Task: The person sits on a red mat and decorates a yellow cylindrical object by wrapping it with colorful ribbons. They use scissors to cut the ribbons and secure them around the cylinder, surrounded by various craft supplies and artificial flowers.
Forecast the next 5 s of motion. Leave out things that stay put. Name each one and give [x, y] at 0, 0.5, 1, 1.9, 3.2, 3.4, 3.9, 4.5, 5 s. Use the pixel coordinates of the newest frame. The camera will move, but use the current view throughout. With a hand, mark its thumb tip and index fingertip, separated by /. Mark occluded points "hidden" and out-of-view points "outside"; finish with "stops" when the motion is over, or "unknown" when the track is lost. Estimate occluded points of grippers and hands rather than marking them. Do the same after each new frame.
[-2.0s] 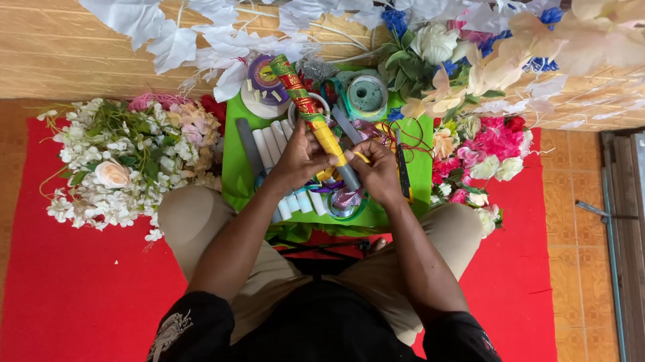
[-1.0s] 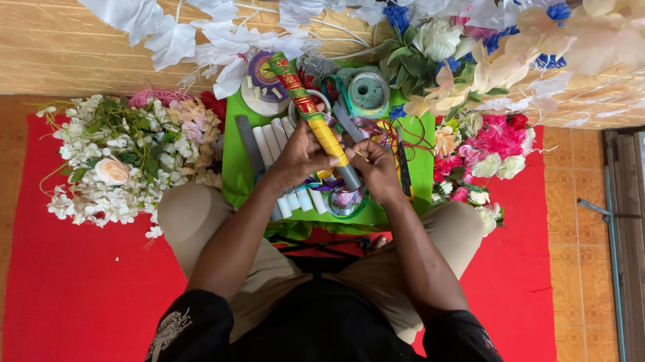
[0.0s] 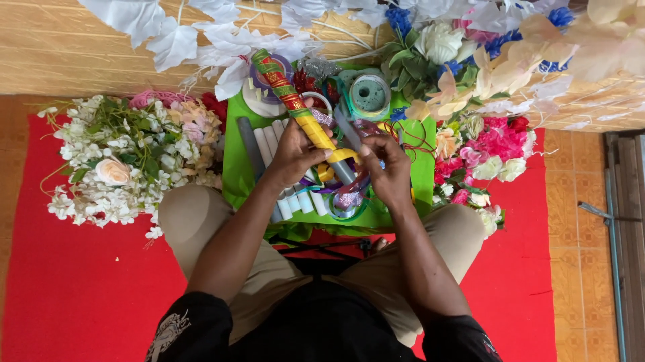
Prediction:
ribbon-wrapped tube: [304, 117] [298, 113] [291, 108] [299, 112] [304, 112] [304, 113] [285, 108] [284, 109] [280, 110]
gold ribbon strip: [345, 154] [339, 149] [340, 150] [334, 154] [337, 152] [338, 151] [336, 172] [333, 167] [337, 177]
left hand: [332, 155]/[315, 115] [326, 149]/[309, 111] [318, 145]/[302, 108] [327, 155]/[312, 117] [336, 156]/[315, 108] [334, 156]/[314, 107] [320, 136]/[294, 93] [327, 136]/[290, 91] [324, 132]/[291, 93]
right hand: [363, 149]/[363, 141] [356, 155]/[351, 147] [359, 158]/[367, 139] [336, 171]/[342, 152] [341, 163]/[342, 146] [341, 164]/[343, 147] [337, 167]/[340, 143] [338, 172]/[342, 156] [344, 172]/[345, 165]

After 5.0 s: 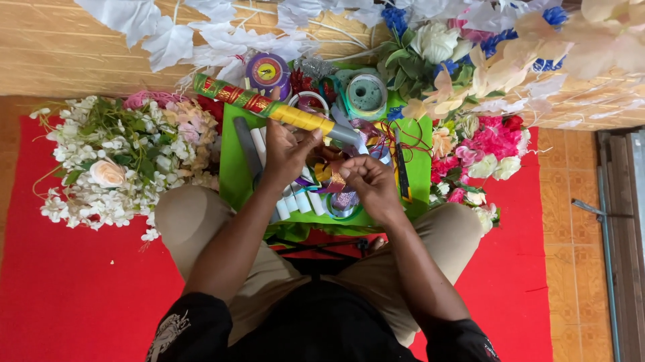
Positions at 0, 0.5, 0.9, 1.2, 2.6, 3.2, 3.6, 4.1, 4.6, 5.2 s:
ribbon-wrapped tube: [277, 111] [278, 111] [281, 105] [288, 105] [304, 104] [313, 96] stops
gold ribbon strip: [335, 177] [329, 155] [330, 156] hidden hidden hidden hidden hidden hidden hidden
left hand: [322, 133]/[289, 94] [319, 129]/[290, 99] [327, 138]/[297, 103] [325, 141]/[296, 103] [316, 136]/[306, 108] [337, 155]/[321, 111] [337, 154]/[334, 126] [333, 144]/[333, 123] [336, 145]/[335, 125] [334, 147]/[330, 123]
right hand: [342, 172]/[343, 166] [341, 166]/[341, 165] [342, 157]/[356, 156] [362, 152]/[365, 148] [341, 163]/[341, 155] [347, 162]/[342, 159] stops

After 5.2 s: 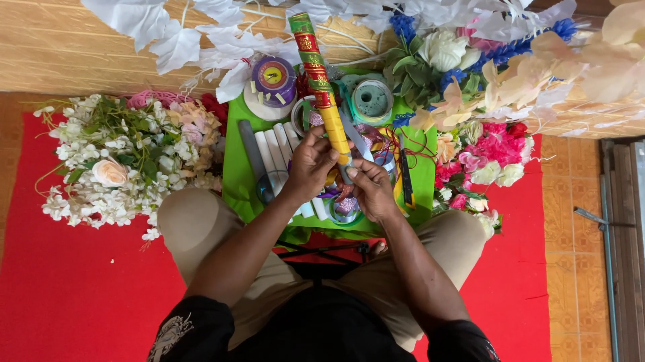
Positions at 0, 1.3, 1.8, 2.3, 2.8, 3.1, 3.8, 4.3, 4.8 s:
ribbon-wrapped tube: [324, 98] [327, 96] [337, 100] [338, 101] [346, 106] stops
left hand: [340, 153]/[336, 128] [328, 146]/[326, 118] [336, 150]/[333, 122] [337, 151]/[334, 122] [341, 156]/[340, 127] stops
right hand: [348, 168]/[342, 165] [361, 161]/[362, 156] [360, 165]/[359, 155] [366, 162]/[366, 158] [354, 171]/[355, 162] [354, 171]/[355, 162] [349, 173]/[349, 169] stops

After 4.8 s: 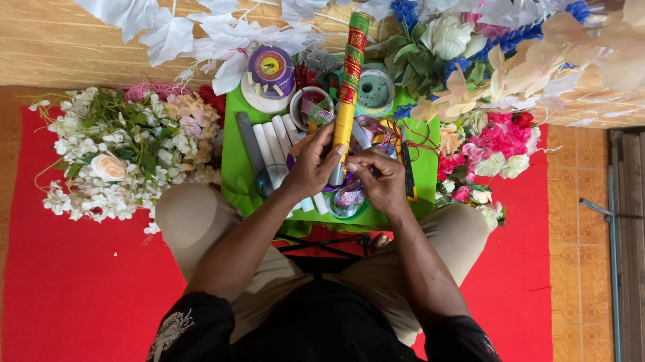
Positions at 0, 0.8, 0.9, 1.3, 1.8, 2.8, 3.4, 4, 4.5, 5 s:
ribbon-wrapped tube: [347, 99] [346, 98] [347, 98] [347, 100] [347, 99] [337, 92] [332, 86] [327, 91] [319, 90] [311, 89]
gold ribbon strip: [345, 165] [344, 164] [344, 164] [344, 164] [346, 163] [342, 155] [339, 150] [342, 150] [345, 144] [339, 144]
left hand: [342, 150]/[342, 120] [341, 149]/[342, 119] [341, 149]/[342, 119] [342, 150]/[342, 118] [341, 151]/[342, 119] [337, 144]/[338, 117] [334, 142]/[333, 112] [337, 140]/[339, 115] [337, 134]/[337, 112] [337, 138]/[328, 116]
right hand: [347, 165]/[346, 161] [347, 164]/[346, 160] [348, 163]/[347, 159] [348, 164]/[346, 160] [351, 162]/[348, 159] [346, 160]/[346, 149] [331, 171]/[341, 149] [338, 173]/[348, 147] [335, 174]/[360, 134] [337, 166]/[351, 143]

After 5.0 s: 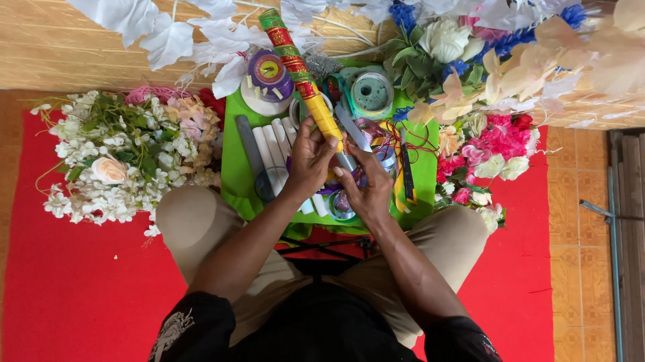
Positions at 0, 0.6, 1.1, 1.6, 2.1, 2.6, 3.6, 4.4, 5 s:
ribbon-wrapped tube: [310, 93] [300, 98] [289, 107] [288, 113] [284, 125] [285, 129] stops
gold ribbon strip: [339, 147] [337, 147] [336, 147] [337, 159] [343, 160] [349, 150] [354, 145] stops
left hand: [337, 141]/[327, 119] [333, 141]/[324, 122] [332, 140]/[313, 118] [332, 142]/[318, 117] [335, 143]/[318, 126] [339, 145]/[321, 130] stops
right hand: [337, 168]/[350, 146] [339, 170]/[356, 153] [344, 169]/[355, 151] [339, 168]/[340, 165] [340, 165]/[338, 166] [357, 160]/[354, 165] [364, 155]/[367, 145] [369, 152]/[374, 148] [366, 150]/[383, 136]

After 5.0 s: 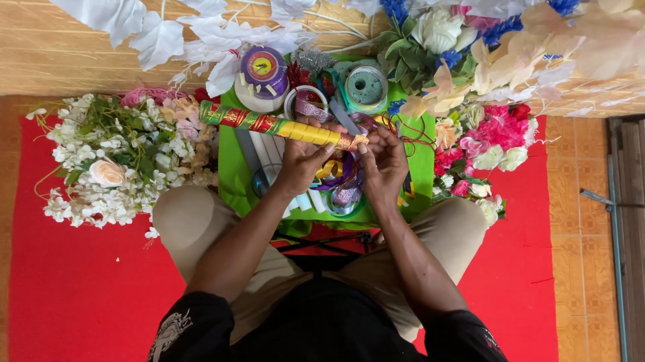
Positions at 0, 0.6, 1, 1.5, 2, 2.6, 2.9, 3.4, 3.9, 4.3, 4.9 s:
ribbon-wrapped tube: [281, 127] [274, 133] [272, 132] [286, 106] [287, 101] [287, 96] [284, 95] [281, 98] [274, 96] [272, 93] [267, 98]
gold ribbon strip: [353, 142] [345, 147] [343, 150] [347, 143] [340, 144] [336, 146] [332, 144] stops
left hand: [335, 148]/[319, 129] [327, 151]/[310, 133] [323, 153]/[309, 133] [341, 153]/[326, 114] [341, 150]/[325, 118] [338, 148]/[325, 118] [333, 142]/[320, 114] [336, 146]/[323, 116] [336, 144]/[322, 120] [339, 148]/[320, 115] [337, 148]/[313, 112]
right hand: [362, 144]/[379, 130] [356, 151]/[359, 137] [353, 154]/[355, 142] [353, 150]/[357, 141] [351, 152]/[354, 146] [342, 156]/[347, 149] [338, 162]/[345, 146] [338, 158]/[346, 144] [334, 159]/[344, 144] [346, 152]/[345, 149] [347, 152]/[346, 147]

